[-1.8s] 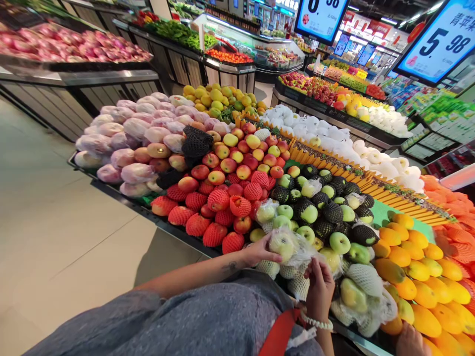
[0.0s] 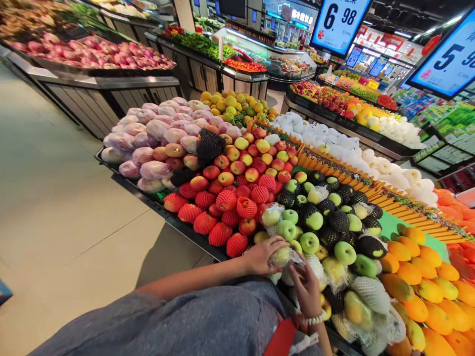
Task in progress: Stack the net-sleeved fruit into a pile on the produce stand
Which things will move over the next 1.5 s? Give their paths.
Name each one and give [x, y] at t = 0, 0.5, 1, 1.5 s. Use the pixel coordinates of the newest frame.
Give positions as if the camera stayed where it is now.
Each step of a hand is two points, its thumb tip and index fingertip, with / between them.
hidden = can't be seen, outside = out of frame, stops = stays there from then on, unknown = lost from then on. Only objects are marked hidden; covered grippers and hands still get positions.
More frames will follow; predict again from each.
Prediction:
green apple in clear plastic wrap: [281, 256] [273, 266] [269, 256] [269, 256]
left hand: [283, 273]/[291, 247] [267, 267]/[280, 271] [276, 223]/[281, 208] [283, 208]/[284, 202]
right hand: [292, 269]/[294, 257] [303, 239]/[315, 233] [304, 243]/[314, 235] [304, 245]/[315, 236]

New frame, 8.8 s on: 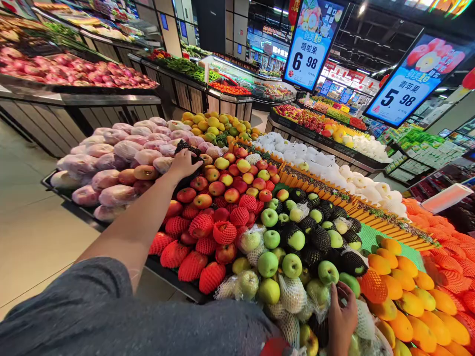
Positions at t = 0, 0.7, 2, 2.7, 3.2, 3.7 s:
black foam net sleeve: hidden hidden [271, 262] [257, 251] [213, 229] hidden
green apple: hidden hidden [274, 264] [264, 255] [294, 194] [283, 193]
left hand: [207, 153]/[197, 156] [252, 235]/[258, 226] [266, 249]/[279, 248] [250, 243]/[257, 236] [200, 224]/[207, 221] unknown
right hand: [333, 283]/[337, 284] [306, 282]/[313, 265] [283, 281]/[278, 269] [255, 266]/[264, 241] [286, 196]/[298, 188] [282, 184]/[292, 182]

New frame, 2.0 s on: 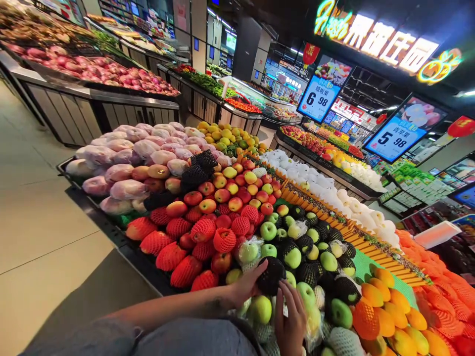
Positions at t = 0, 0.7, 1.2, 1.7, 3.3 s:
black foam net sleeve: [271, 275] [257, 262] [217, 236] hidden [215, 163]
green apple: [273, 277] [263, 268] [296, 210] [283, 209] hidden
left hand: [268, 261]/[278, 263] [253, 253]/[257, 248] [207, 228]/[211, 227] unknown
right hand: [281, 295]/[278, 283] [252, 278]/[263, 253] [288, 212]/[300, 206] [283, 200]/[293, 199] unknown

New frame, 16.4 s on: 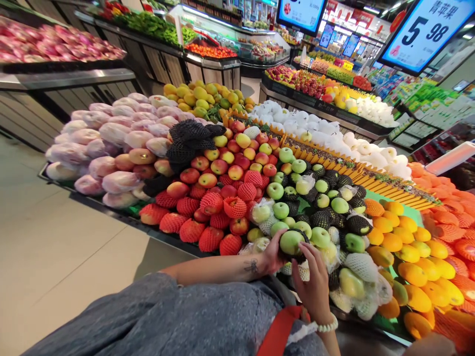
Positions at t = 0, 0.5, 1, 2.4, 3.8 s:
black foam net sleeve: [295, 253] [274, 217] [249, 210] [229, 121] [229, 121]
green apple: [292, 242] [309, 233] [311, 193] hidden hidden
left hand: [290, 225]/[298, 237] [271, 207]/[272, 213] [243, 201]/[246, 204] [242, 166]/[249, 160] [276, 216]/[288, 216]
right hand: [296, 259]/[300, 244] [302, 238]/[317, 228] [304, 211]/[306, 197] [294, 212]/[301, 214] [284, 236]/[292, 218]

